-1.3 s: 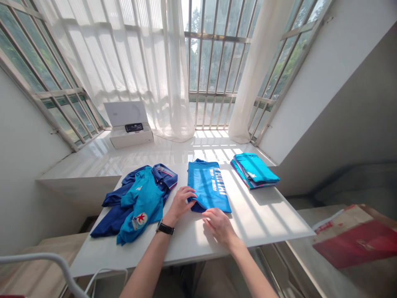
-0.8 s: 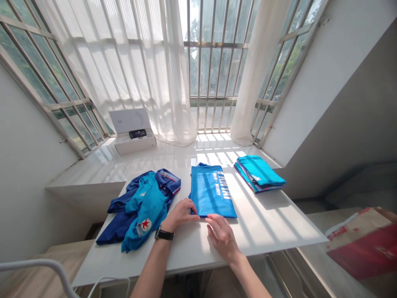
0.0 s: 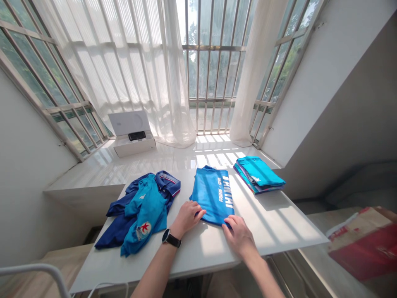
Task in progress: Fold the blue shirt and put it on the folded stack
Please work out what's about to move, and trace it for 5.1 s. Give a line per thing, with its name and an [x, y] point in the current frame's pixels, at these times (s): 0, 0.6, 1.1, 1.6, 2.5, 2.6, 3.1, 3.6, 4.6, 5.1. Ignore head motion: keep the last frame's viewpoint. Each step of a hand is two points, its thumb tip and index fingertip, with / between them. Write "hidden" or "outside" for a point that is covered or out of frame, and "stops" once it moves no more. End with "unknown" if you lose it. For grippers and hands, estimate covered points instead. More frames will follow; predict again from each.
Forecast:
blue shirt with white lettering: [212, 195] [225, 219] [230, 217] [220, 215] [209, 199] [209, 199] [208, 199] [209, 198] [208, 196] [209, 194]
left hand: [205, 211]/[201, 216] [212, 227]/[211, 216] [201, 207]/[203, 206] [205, 211]/[207, 204] [213, 227]/[211, 224] [213, 228]/[211, 224] [212, 225]/[211, 220] [209, 213]/[210, 213] [211, 222]/[210, 218] [206, 209]/[207, 210]
right hand: [225, 224]/[224, 222] [240, 217]/[238, 211] [243, 238]/[245, 231] [223, 244]/[223, 242] [232, 221]/[229, 217] [232, 223]/[229, 217] [234, 210]/[232, 213] [219, 238]/[216, 229] [217, 218]/[217, 219] [217, 216]/[217, 216]

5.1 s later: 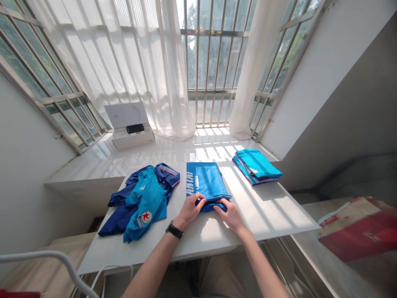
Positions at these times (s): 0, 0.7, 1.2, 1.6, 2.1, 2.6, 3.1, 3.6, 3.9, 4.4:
blue shirt with white lettering: [207, 185] [206, 186] [206, 186] [206, 187] [206, 189] [206, 186] [207, 196] [209, 213] [209, 214] [207, 206]
left hand: [205, 200]/[205, 200] [207, 206]/[208, 207] [207, 211]/[208, 212] [208, 209]/[207, 213] [198, 206]/[201, 196] [206, 207]/[206, 195] [201, 226]/[205, 212] [195, 253]/[207, 240] [194, 249]/[204, 241] [193, 217]/[191, 226]
right hand: [215, 206]/[215, 205] [212, 205]/[212, 209] [221, 203]/[219, 205] [232, 210]/[226, 207] [220, 198]/[216, 196] [209, 202]/[210, 191] [213, 213]/[212, 208] [226, 249]/[216, 229] [229, 247]/[218, 235] [223, 209]/[224, 214]

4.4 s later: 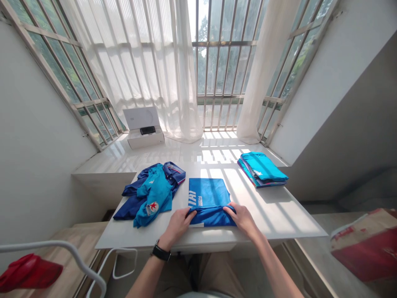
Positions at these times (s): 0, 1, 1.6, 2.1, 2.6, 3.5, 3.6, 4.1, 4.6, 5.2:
blue shirt with white lettering: [210, 202] [211, 201] [210, 201] [210, 202] [210, 201] [209, 200] [210, 200] [209, 199] [222, 207] [211, 207]
left hand: [195, 210]/[194, 219] [193, 204]/[193, 207] [192, 204]/[191, 209] [191, 203]/[192, 205] [190, 202]/[191, 204] [206, 219]/[206, 205] [203, 218]/[204, 204] [213, 231]/[209, 212] [207, 217]/[210, 210] [225, 250]/[230, 234]
right hand: [225, 206]/[226, 211] [227, 205]/[226, 206] [227, 205]/[230, 209] [230, 204]/[229, 203] [226, 205]/[228, 209] [205, 220]/[206, 206] [205, 224]/[208, 207] [223, 211]/[224, 195] [225, 236]/[227, 223] [239, 213]/[234, 203]

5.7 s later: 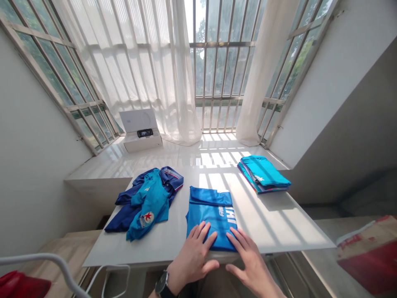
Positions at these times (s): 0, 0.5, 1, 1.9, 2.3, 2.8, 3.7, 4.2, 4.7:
blue shirt with white lettering: [211, 217] [212, 229] [211, 220] [209, 218] [211, 217] [212, 210] [218, 206] stops
left hand: [214, 266]/[217, 234] [192, 258]/[204, 250] [193, 223]/[189, 231] [211, 227]/[216, 224] [204, 222]/[208, 218] [219, 236]/[217, 220] [205, 223]/[209, 211] [208, 224]/[213, 214] [208, 222]/[213, 215]
right hand: [230, 260]/[226, 234] [246, 259]/[233, 244] [233, 221]/[237, 232] [225, 216]/[224, 220] [231, 216]/[230, 217] [229, 228]/[230, 233] [219, 230]/[220, 222] [218, 226]/[213, 221] [216, 228]/[211, 224]

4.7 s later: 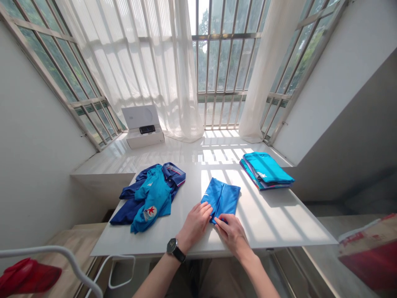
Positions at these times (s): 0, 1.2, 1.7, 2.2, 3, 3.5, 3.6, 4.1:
blue shirt with white lettering: [220, 202] [222, 205] [222, 213] [219, 217] [219, 216] [216, 214] [216, 214] [213, 215]
left hand: [210, 217]/[215, 211] [214, 222]/[219, 215] [206, 217]/[210, 215] [202, 213]/[206, 213] [224, 221]/[223, 206] [223, 221]/[223, 208] [223, 221]/[222, 209] [197, 212]/[199, 209]
right hand: [218, 223]/[213, 219] [221, 226]/[217, 228] [216, 234]/[211, 217] [232, 209]/[229, 206] [234, 212]/[230, 213] [225, 215]/[222, 208] stops

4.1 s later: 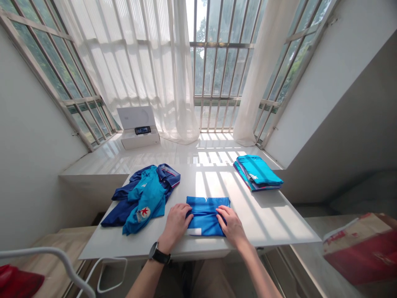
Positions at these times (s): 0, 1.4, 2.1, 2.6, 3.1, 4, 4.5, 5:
blue shirt with white lettering: [207, 216] [208, 214] [208, 215] [210, 214] [211, 215] [209, 216] [210, 227] [219, 227]
left hand: [191, 213]/[193, 210] [189, 209]/[192, 210] [189, 208]/[191, 211] [200, 211]/[202, 212] [214, 216]/[212, 202] [201, 216]/[203, 203] [218, 259]/[216, 224] [206, 223]/[212, 221]
right hand: [219, 214]/[215, 210] [220, 214]/[217, 209] [220, 214]/[218, 209] [222, 213]/[219, 213] [222, 213]/[219, 213] [213, 210]/[213, 198] [223, 220]/[219, 209] [230, 265]/[229, 261]

